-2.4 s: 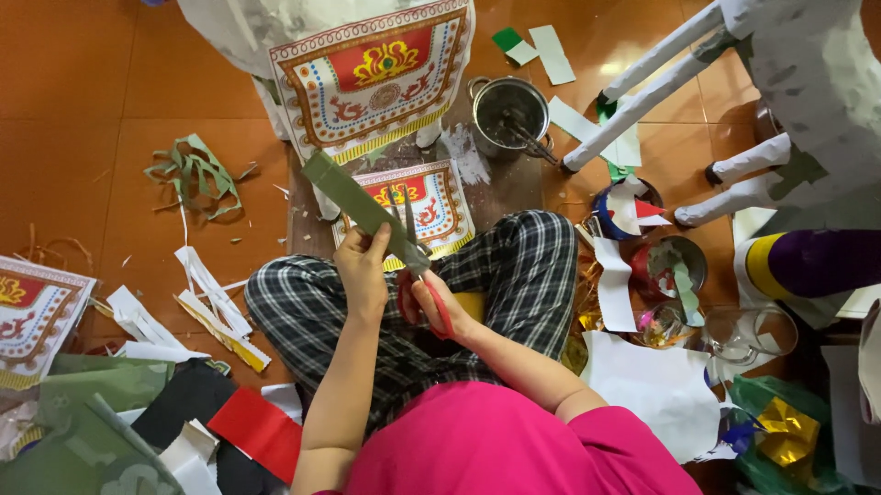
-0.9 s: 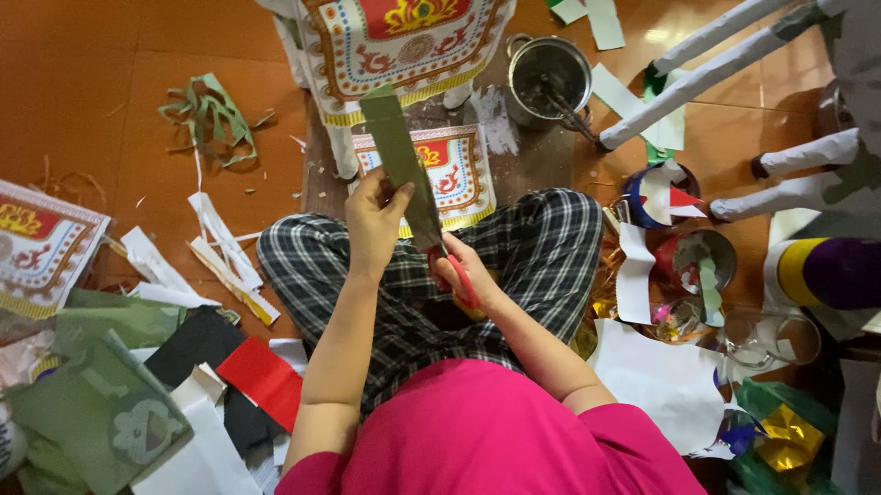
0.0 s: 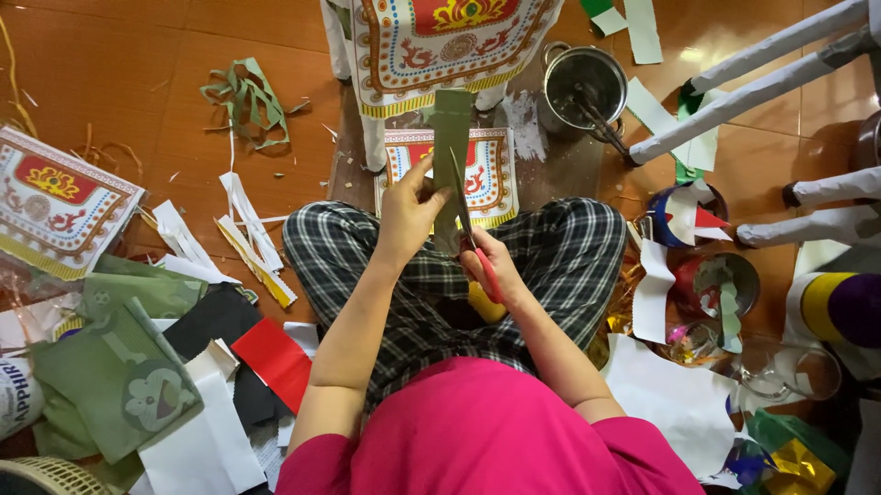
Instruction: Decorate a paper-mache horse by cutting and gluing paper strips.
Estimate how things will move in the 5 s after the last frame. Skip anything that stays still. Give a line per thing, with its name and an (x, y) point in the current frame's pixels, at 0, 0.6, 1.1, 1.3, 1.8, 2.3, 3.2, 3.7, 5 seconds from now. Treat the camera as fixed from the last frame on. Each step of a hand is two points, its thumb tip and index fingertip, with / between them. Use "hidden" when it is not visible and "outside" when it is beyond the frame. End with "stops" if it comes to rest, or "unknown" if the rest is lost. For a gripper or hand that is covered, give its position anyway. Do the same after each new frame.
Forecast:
red-handled scissors: (468, 231) (470, 231) (487, 261) (479, 254) (474, 250) (461, 240) (473, 264) (469, 222) (460, 226)
green paper strip: (449, 168) (450, 167) (452, 194) (453, 194) (455, 190) (442, 211) (445, 221) (469, 229) (430, 225)
left hand: (453, 195)/(441, 154) (450, 196)/(438, 155) (462, 208)/(453, 192) (458, 192)/(450, 197) (460, 189)/(454, 193) (449, 206)/(444, 208) (439, 188)/(435, 192) (459, 187)/(459, 190) (442, 185)/(438, 182)
right hand: (458, 250)/(455, 249) (461, 251)/(460, 241) (461, 246)/(455, 243) (457, 244)/(452, 245) (455, 247)/(449, 244) (450, 254)/(447, 240) (446, 258)/(445, 250) (449, 260)/(439, 241) (458, 248)/(449, 241)

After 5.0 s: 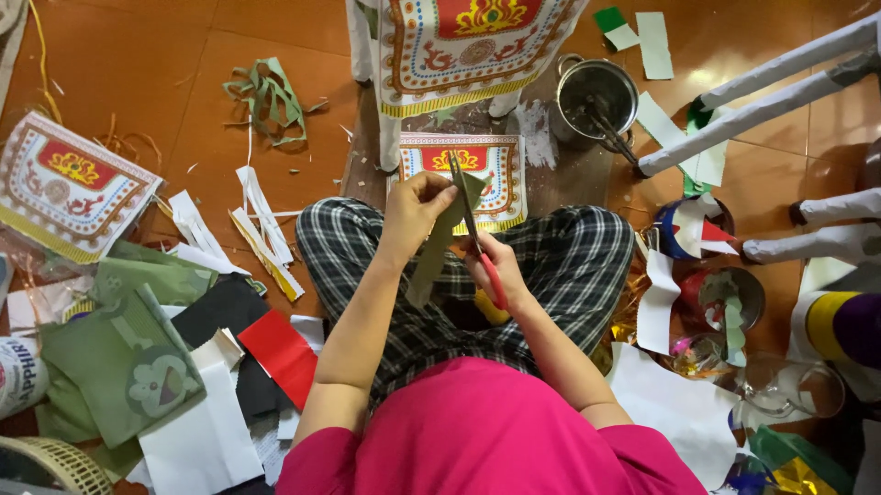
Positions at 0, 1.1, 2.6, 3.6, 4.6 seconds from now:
red-handled scissors: (472, 234) (302, 127) (348, 194) (414, 200) (398, 235)
green paper strip: (443, 231) (233, 119) (333, 219) (337, 197) (342, 185)
left hand: (458, 193)/(454, 189) (249, 98)/(249, 96) (325, 168)/(310, 154) (355, 196)/(338, 184) (358, 184)/(352, 184)
right hand: (469, 256)/(460, 247) (309, 148)/(300, 139) (342, 222)/(339, 210) (400, 224)/(405, 191) (383, 251)/(385, 231)

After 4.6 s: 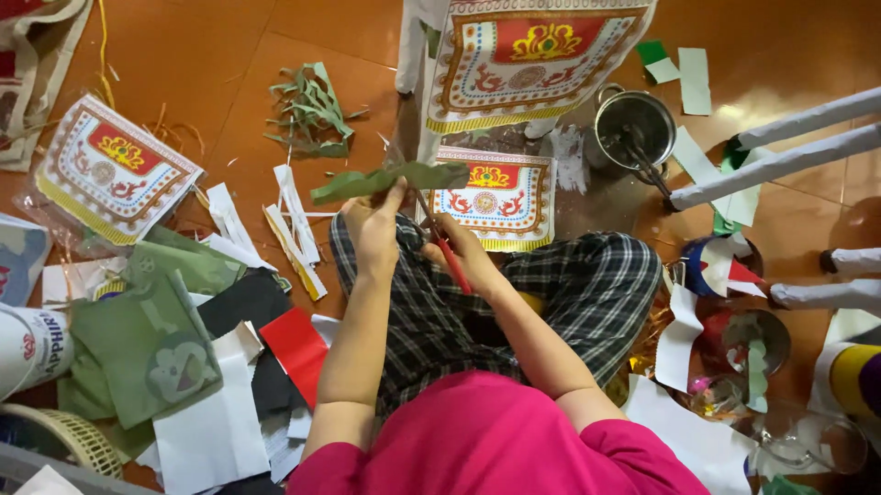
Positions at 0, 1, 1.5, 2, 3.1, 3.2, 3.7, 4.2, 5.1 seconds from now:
red-handled scissors: (438, 234) (466, 221) (459, 226) (394, 201) (434, 207) (437, 204) (423, 196) (389, 195) (634, 240)
green paper strip: (391, 180) (384, 163) (378, 167) (283, 157) (394, 151) (385, 145) (424, 156) (386, 147) (414, 195)
left hand: (406, 181)/(400, 180) (401, 172)/(393, 175) (392, 186)/(387, 180) (248, 148)/(240, 146) (376, 156)/(366, 149) (384, 155)/(374, 146) (401, 149)/(394, 151) (354, 147)/(356, 141) (402, 176)/(408, 179)
right hand: (422, 248)/(425, 228) (425, 240)/(422, 219) (420, 251)/(420, 231) (357, 229)/(351, 197) (389, 221)/(393, 197) (391, 216)/(397, 190) (407, 224)/(405, 194) (378, 212)/(382, 189) (614, 256)/(625, 240)

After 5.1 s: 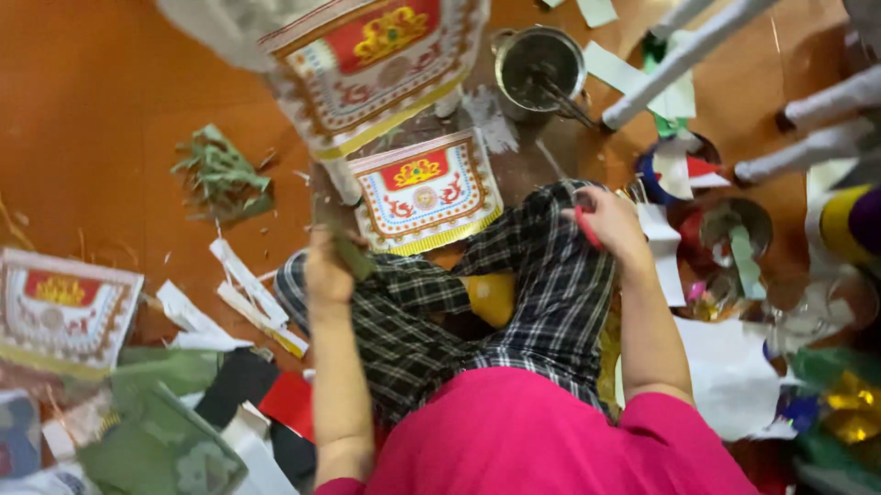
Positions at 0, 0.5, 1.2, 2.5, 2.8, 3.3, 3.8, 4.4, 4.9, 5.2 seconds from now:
red-handled scissors: (575, 203) (574, 163) (602, 174) stops
green paper strip: (344, 245) (397, 268) (411, 257) (425, 260) (414, 251) (419, 253) (417, 239) (437, 250) (441, 250) (464, 221)
left hand: (325, 231)/(332, 232) (402, 235)/(406, 238) (395, 224)/(415, 224) (410, 236)/(409, 231) (407, 235)/(406, 234) (411, 244)/(417, 242) (423, 239)/(423, 239) (445, 247)/(444, 243) (427, 241)/(426, 235) (317, 235)/(322, 237)
right hand: (566, 221)/(572, 199) (575, 186)/(577, 178) (425, 297)/(420, 277) (440, 278)/(444, 276) (450, 276)/(448, 268) outside (429, 290)/(440, 285) (444, 262)/(445, 257) (445, 252)/(452, 249) (466, 232)/(472, 216)

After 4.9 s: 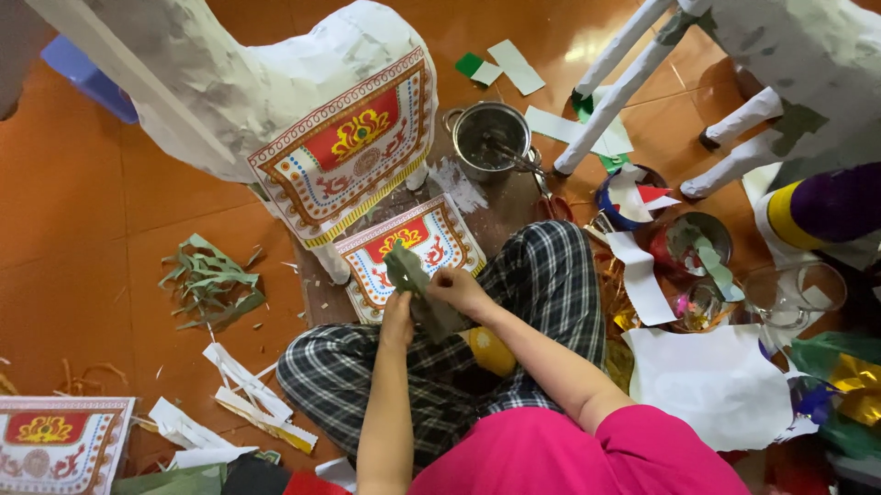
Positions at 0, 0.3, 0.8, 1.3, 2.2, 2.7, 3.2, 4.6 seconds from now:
green paper strip: (424, 292) (439, 260) (429, 271) (405, 223) (366, 269) (391, 271) (436, 271) (436, 261)
green paper strip: hidden (308, 310) (252, 371) (269, 356) stops
thin glue brush: (515, 155) (515, 155) (515, 155) (515, 155) (507, 137) (507, 176) (449, 225) (448, 256)
left hand: (410, 286)/(408, 281) (303, 296)/(308, 298) (257, 372)/(259, 371) (317, 259)/(319, 245) (373, 268)/(365, 260) (399, 275)/(390, 271) (444, 282)/(437, 273) (445, 277)/(436, 275)
right hand: (426, 292)/(433, 288) (442, 270)/(445, 254) (439, 279)/(436, 259) (414, 237)/(407, 220) (512, 162)/(510, 163) (523, 199)/(521, 194) (444, 279)/(448, 264) (482, 270)/(466, 260)

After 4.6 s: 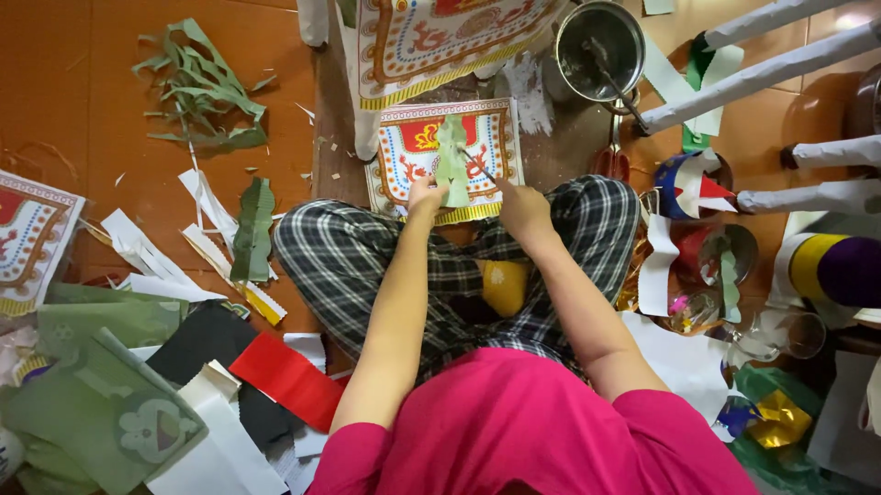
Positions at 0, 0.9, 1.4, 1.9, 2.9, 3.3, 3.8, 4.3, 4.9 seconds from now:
green paper strip: (452, 162) (449, 147) (448, 147) (451, 152) (428, 190) (407, 195) (437, 156) (470, 106) (477, 74)
thin glue brush: (480, 168) (466, 192) (484, 200) (489, 155) (609, 110) (630, 72) stops
left hand: (456, 184)/(445, 177) (433, 155)/(432, 171) (440, 173)/(428, 172) (441, 176)/(428, 178) (436, 212)/(432, 196) (442, 228)/(435, 217) (453, 194)/(450, 184) (460, 7)/outside (471, 12)/outside
right hand: (509, 196)/(494, 179) (503, 238)/(482, 210) (516, 247)/(501, 230) (504, 195)/(497, 178) (575, 123)/(573, 120) (417, 184)/(422, 187) (452, 161)/(450, 156) (472, 80)/(467, 66) (473, 51)/(470, 44)

